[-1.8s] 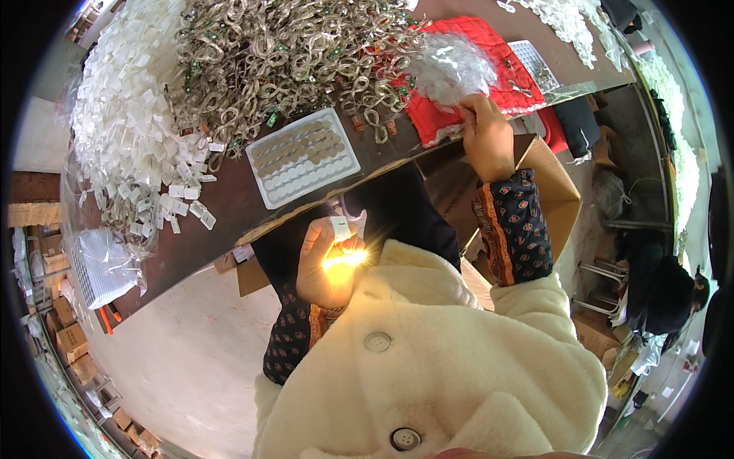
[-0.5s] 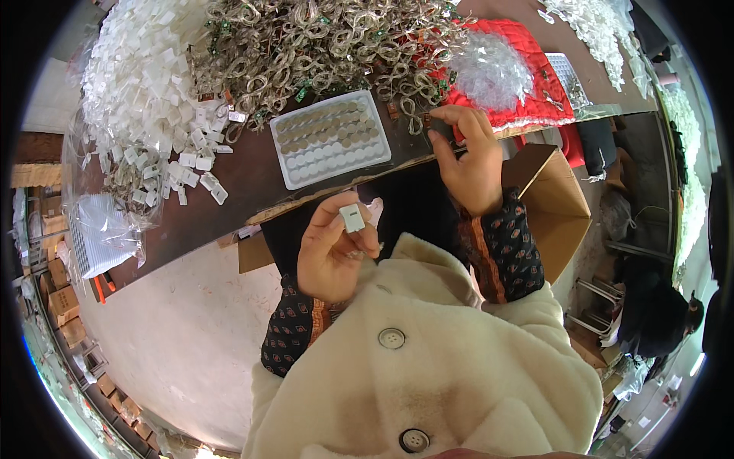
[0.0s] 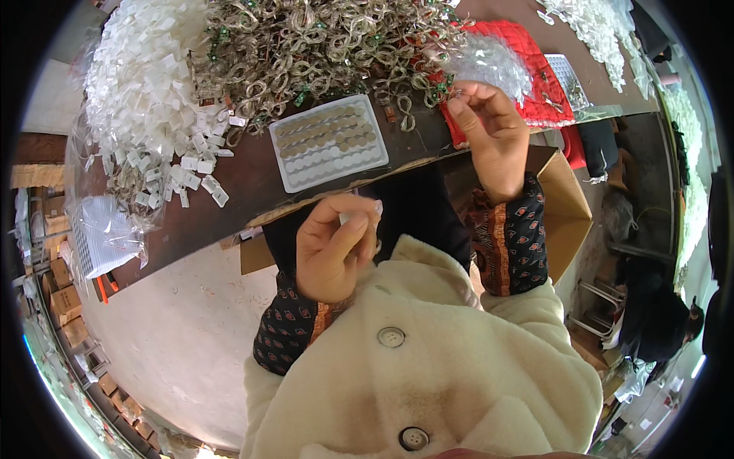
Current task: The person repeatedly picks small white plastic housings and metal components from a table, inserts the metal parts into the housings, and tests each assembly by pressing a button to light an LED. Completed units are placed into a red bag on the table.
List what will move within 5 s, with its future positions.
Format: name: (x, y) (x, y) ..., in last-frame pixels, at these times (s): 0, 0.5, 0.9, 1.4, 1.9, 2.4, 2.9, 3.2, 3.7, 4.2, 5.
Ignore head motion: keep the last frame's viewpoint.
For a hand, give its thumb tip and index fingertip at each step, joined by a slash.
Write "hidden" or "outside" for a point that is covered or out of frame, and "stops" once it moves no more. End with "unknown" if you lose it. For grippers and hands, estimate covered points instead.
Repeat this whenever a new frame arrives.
white LED unit with coiled wire: (347, 219) (314, 230) (284, 241) (280, 249) (275, 257) (271, 266) (272, 264) (273, 259) (276, 264) (273, 266) hidden
white hinged plastic housing: (216, 192) (216, 192) (216, 192) (213, 207) (293, 264) (277, 237) (286, 234) (280, 225) (280, 231) (269, 230) (283, 220)
coiled LED wire with circuit board: (454, 94) (368, 205) (324, 220) (316, 226) (347, 241) (349, 245) (350, 236) (347, 250) (348, 235) (335, 247) (333, 234)
left hand: (359, 220)/(369, 205) (338, 219)/(333, 194) (298, 228)/(295, 212) (221, 197)/(211, 206) (283, 258)/(295, 256) (293, 249)/(274, 220) (306, 250)/(280, 230) (296, 246)/(273, 228) (297, 246)/(276, 240) (290, 250)/(268, 237) (282, 238)/(280, 225)
right hand: (448, 106)/(452, 91) (371, 211)/(365, 176) (346, 219)/(330, 206) (324, 227)/(311, 215) (317, 248)/(306, 235) (324, 242)/(311, 234) (325, 248)/(309, 234) (320, 254)/(305, 237) (325, 242)/(313, 226) (315, 251)/(291, 234) (323, 250)/(309, 214)

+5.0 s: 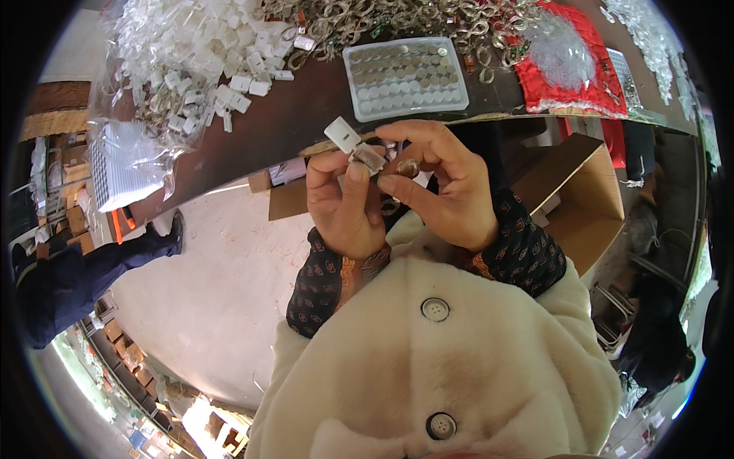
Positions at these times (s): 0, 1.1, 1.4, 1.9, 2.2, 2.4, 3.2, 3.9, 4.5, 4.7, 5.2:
white hinged plastic housing: (353, 145) (388, 123) (392, 123) (404, 120) (405, 122) (403, 124) (386, 125) (401, 144) (393, 159) (394, 157) (424, 155)
coiled LED wire with circuit board: (407, 169) (410, 173) (414, 178) (420, 178) (421, 182) (420, 184) (411, 176) (414, 200) (395, 208) (396, 208) (441, 193)
left hand: (346, 167)/(345, 154) (376, 145)/(374, 129) (379, 147)/(382, 133) (388, 145)/(393, 133) (386, 144)/(394, 132) (385, 147)/(393, 133) (370, 146)/(374, 132) (375, 159)/(387, 150) (370, 155)/(394, 147) (365, 157)/(398, 150) (402, 150)/(428, 157)
right hand: (393, 185)/(386, 142) (415, 136)/(411, 122) (417, 146)/(403, 129) (420, 136)/(405, 127) (420, 137)/(405, 125) (422, 145)/(401, 127) (410, 126)/(408, 116) (409, 135)/(403, 122) (407, 166)/(396, 156) (407, 164)/(396, 154) (556, 91)/(559, 81)

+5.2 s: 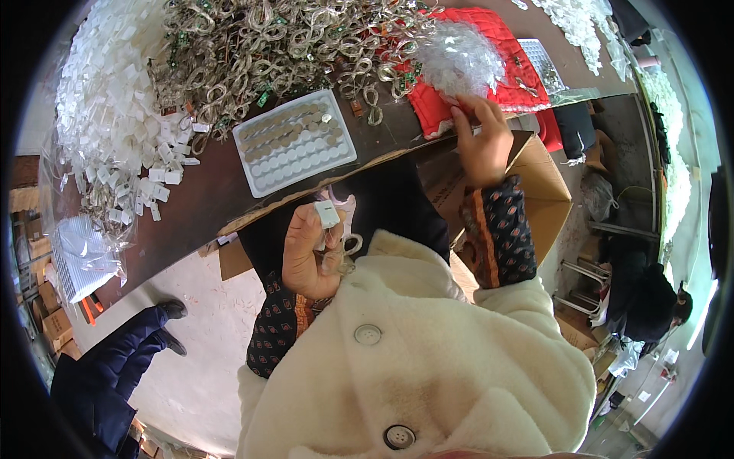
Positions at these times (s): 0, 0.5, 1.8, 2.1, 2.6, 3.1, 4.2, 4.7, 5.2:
white hinged plastic housing: (326, 213) (329, 211) (329, 220) (328, 220) (323, 221) (313, 240) (200, 275) (200, 251) hidden
coiled LED wire with circuit board: (349, 246) (350, 243) (347, 252) (347, 254) (349, 257) (336, 275) (222, 286) (234, 275) (298, 283)
white hinged plastic housing: hidden hidden hidden hidden hidden hidden hidden (176, 215) (269, 245)
left hand: (304, 214)/(330, 214) (309, 212)/(330, 211) (308, 223)/(319, 216) (311, 223)/(323, 221) (298, 229)/(308, 216) (292, 250)/(296, 232) (184, 262)/(188, 257) (199, 243)/(198, 219) (285, 252)/(282, 243)
right hand: (460, 106)/(462, 94) (464, 89)/(458, 76) (456, 85)/(453, 75) (463, 86)/(461, 78) (352, 209)/(349, 188) (330, 230)/(319, 226) (185, 184)/(178, 165) (192, 221)/(183, 210) (388, 121)/(382, 108)

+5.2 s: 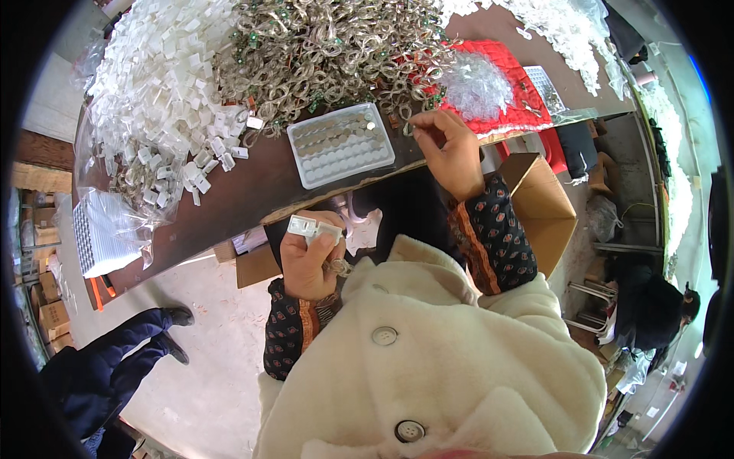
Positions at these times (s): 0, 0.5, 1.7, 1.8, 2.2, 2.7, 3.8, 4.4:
white hinged plastic housing: hidden hidden (309, 248) (307, 247) (310, 242) (308, 248) (307, 247) (304, 232)
coiled LED wire with circuit board: (338, 267) (347, 257) (347, 269) (346, 265) (345, 264) (343, 259) (343, 254) (341, 250)
white hinged plastic housing: (314, 231) (331, 210) (319, 226) (318, 225) (325, 215) (323, 222) (315, 216) (311, 203)
coiled LED wire with circuit board: hidden (408, 110) (353, 230) (351, 235) (348, 226) (386, 222) (378, 228) (352, 230)
left hand: (329, 237)/(326, 230) (337, 221)/(338, 204) (330, 243)/(320, 216) (333, 243)/(316, 215) (334, 242)/(315, 219) (337, 238)/(316, 222) (328, 233)/(310, 222) (318, 225)/(309, 212)
right hand: (419, 134)/(414, 122) (410, 108)/(412, 103) (364, 238)/(343, 224) (356, 232)/(336, 216) (360, 227)/(346, 211) (356, 226)/(349, 213) (352, 231)/(344, 212) (352, 229)/(336, 214)

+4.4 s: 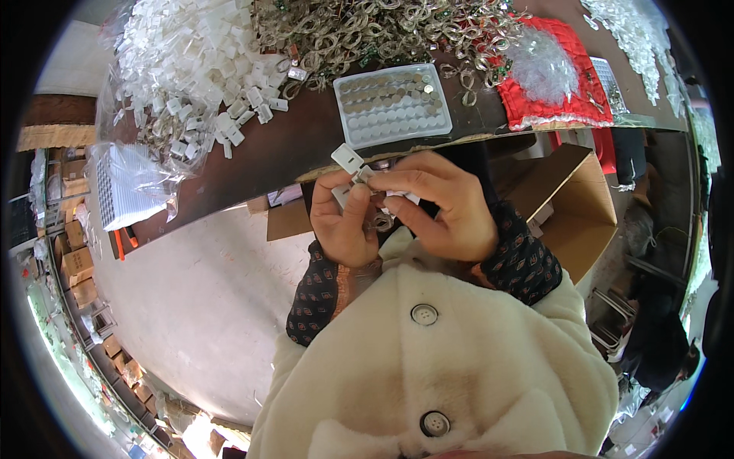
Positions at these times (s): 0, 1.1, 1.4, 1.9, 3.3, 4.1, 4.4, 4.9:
white hinged plastic housing: (343, 196) (352, 172) (359, 172) (367, 175) (360, 183) (351, 188) (358, 189) hidden
white hinged plastic housing: (353, 165) (372, 148) (377, 142) (387, 143) (385, 155) (380, 186) (379, 184) (408, 174)
coiled LED wire with circuit board: (396, 201) (407, 193) (404, 195) (407, 205) (405, 216) (385, 237) (390, 229) (431, 205)
left hand: (358, 190)/(350, 175) (361, 169)/(361, 153) (370, 169)/(369, 152) (374, 171)/(378, 157) (376, 170)/(380, 161) (355, 184)/(373, 168) (356, 182)/(384, 158) (379, 169)/(405, 163)
right hand: (396, 200)/(381, 182) (443, 108)/(442, 96) (410, 164)/(397, 150) (404, 166)/(390, 152) (408, 162)/(399, 154) (391, 197)/(382, 184) (396, 191)/(388, 186) (468, 159)/(465, 145)

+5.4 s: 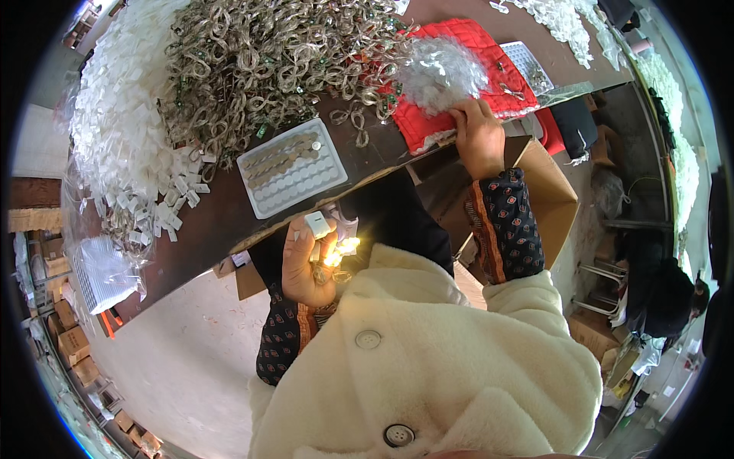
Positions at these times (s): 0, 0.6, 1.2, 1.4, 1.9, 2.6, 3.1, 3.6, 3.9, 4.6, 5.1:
white hinged plastic housing: hidden (293, 252) (276, 266) (278, 271) hidden hidden hidden hidden hidden hidden hidden
white hinged plastic housing: (317, 225) (319, 242) (302, 255) (306, 261) hidden hidden hidden hidden hidden (54, 135) hidden
coiled LED wire with circuit board: (342, 249) (328, 276) (309, 292) (310, 296) hidden hidden hidden hidden hidden (73, 145) hidden
left hand: (301, 230)/(316, 218) (297, 244)/(312, 230) (289, 259)/(289, 244) (293, 264)/(293, 248) (97, 123)/(107, 109) (120, 134)/(130, 132) (126, 140)/(135, 138) (136, 141)/(145, 138) (139, 136)/(145, 136) (38, 154)/(44, 138) (109, 121)/(107, 122)
right hand: (458, 110)/(460, 104) (334, 239)/(297, 234) (319, 251)/(313, 248) (318, 255)/(313, 254) (253, 354)/(240, 356) (242, 391)/(232, 382) (232, 368)/(222, 362) (233, 361)/(221, 356) (217, 370)/(204, 377) (242, 347)/(234, 325) (222, 373)/(193, 354)

